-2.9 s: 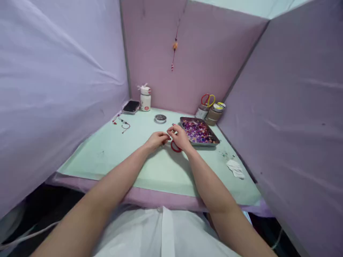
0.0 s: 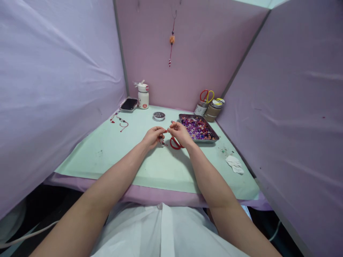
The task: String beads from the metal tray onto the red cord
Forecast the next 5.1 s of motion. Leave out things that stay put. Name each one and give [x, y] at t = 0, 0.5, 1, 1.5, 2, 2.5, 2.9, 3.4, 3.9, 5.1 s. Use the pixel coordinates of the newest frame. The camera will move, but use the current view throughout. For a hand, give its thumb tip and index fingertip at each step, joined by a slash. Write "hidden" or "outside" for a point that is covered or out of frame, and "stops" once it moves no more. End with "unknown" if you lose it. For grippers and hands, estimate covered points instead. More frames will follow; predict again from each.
left hand: [166, 130]/[164, 131] [168, 131]/[164, 129] [167, 134]/[162, 128] [169, 137]/[165, 126] [170, 138]/[166, 128] [169, 137]/[166, 132] [169, 139]/[166, 134] [169, 138]/[166, 134] [169, 138]/[167, 135] [166, 131]/[166, 130]
right hand: [168, 129]/[171, 127] [168, 130]/[169, 128] [169, 129]/[167, 128] [170, 132]/[166, 134] [168, 134]/[167, 136] [171, 135]/[168, 136] [172, 137]/[169, 138] [172, 137]/[171, 137] [170, 137]/[171, 138] [170, 132]/[169, 135]

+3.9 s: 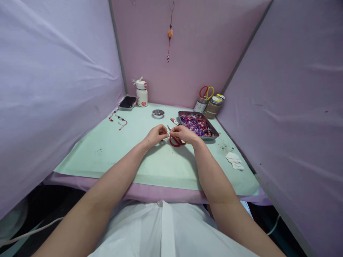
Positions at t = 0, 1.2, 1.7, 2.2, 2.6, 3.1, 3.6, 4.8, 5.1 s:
red cord with beads: [167, 136] [164, 133] [161, 132] [161, 132] [160, 133] [161, 132] stops
left hand: [169, 136]/[166, 132] [165, 128]/[166, 128] [165, 126]/[164, 125] [166, 127]/[163, 122] [165, 126]/[162, 123] [167, 128]/[164, 125] [167, 128]/[164, 125] [164, 127]/[161, 124] [164, 127]/[162, 125]
right hand: [170, 134]/[171, 136] [169, 130]/[169, 133] [164, 130]/[166, 132] [164, 132]/[164, 134] [163, 130]/[164, 130] [167, 125]/[166, 126] [166, 126]/[167, 126] [163, 129]/[165, 133] [162, 130]/[165, 132]

